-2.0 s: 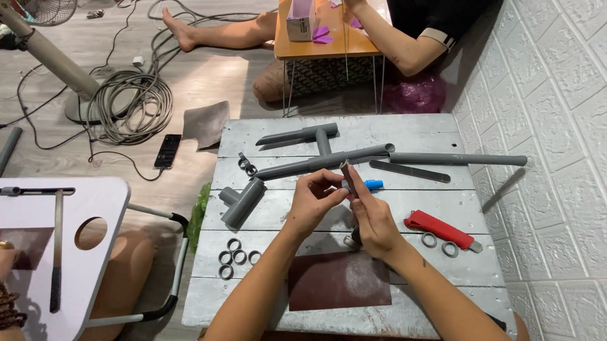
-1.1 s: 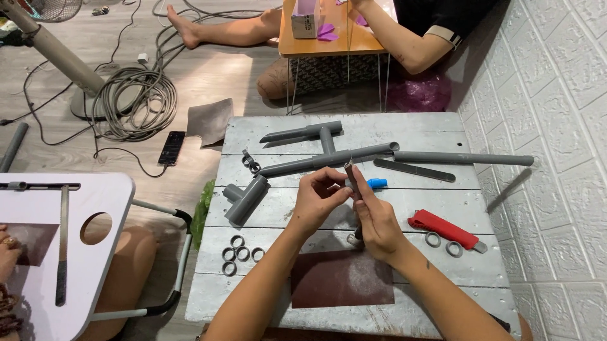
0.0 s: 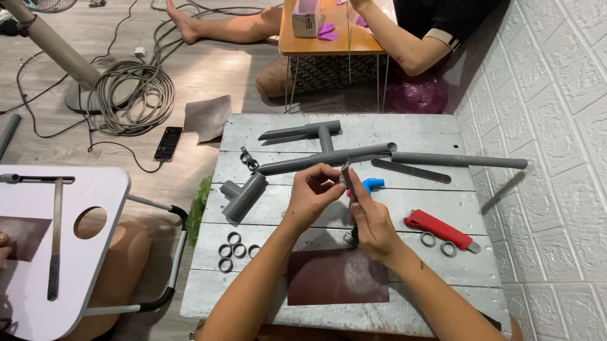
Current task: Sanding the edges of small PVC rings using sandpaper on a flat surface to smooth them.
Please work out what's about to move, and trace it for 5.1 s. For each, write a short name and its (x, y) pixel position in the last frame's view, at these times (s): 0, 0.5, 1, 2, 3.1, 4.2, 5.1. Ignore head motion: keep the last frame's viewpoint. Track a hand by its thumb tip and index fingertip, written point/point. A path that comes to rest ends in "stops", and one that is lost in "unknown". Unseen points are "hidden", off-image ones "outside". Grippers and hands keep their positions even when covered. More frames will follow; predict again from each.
small gray PVC ring: (342, 179) (346, 181) (346, 182) (339, 179) (343, 182) (349, 190) (348, 187)
left hand: (347, 188)/(343, 178) (349, 189)/(345, 180) (351, 192)/(346, 182) (340, 191)/(340, 178) (346, 190)/(341, 180) (352, 200)/(345, 189) (351, 195)/(345, 186)

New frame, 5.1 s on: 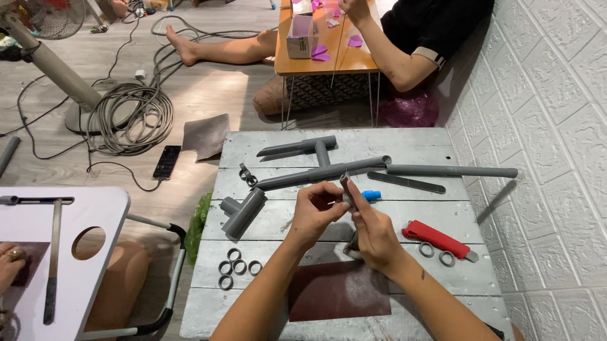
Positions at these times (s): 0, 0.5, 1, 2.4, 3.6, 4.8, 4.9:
small gray PVC ring: (346, 198) (306, 215) (322, 291) (219, 93) (349, 185) (354, 197) (348, 191)
left hand: (349, 205)/(343, 197) (304, 228)/(305, 205) (318, 301)/(318, 273) (221, 113)/(210, 100) (351, 193)/(344, 178) (357, 202)/(349, 192) (350, 198)/(343, 186)
right hand: (357, 211)/(348, 177) (355, 210)/(348, 182) (356, 212)/(348, 185) (354, 213)/(346, 185) (370, 200)/(359, 171) (366, 200)/(352, 175) (365, 203)/(350, 178)

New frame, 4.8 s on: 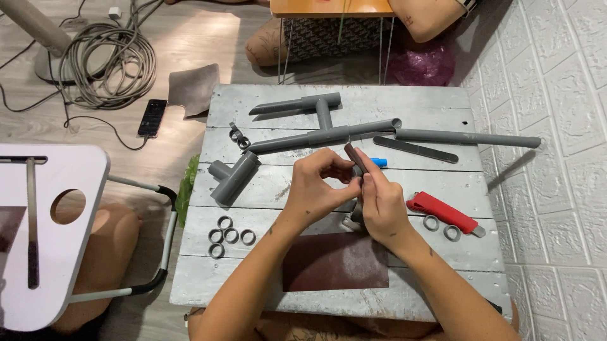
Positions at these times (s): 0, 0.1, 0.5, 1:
small gray PVC ring: (357, 171) (350, 165) (349, 167) (340, 166)
left hand: (360, 178)/(351, 166) (353, 173)/(345, 160) (352, 175)/(343, 162) (341, 178)/(337, 160)

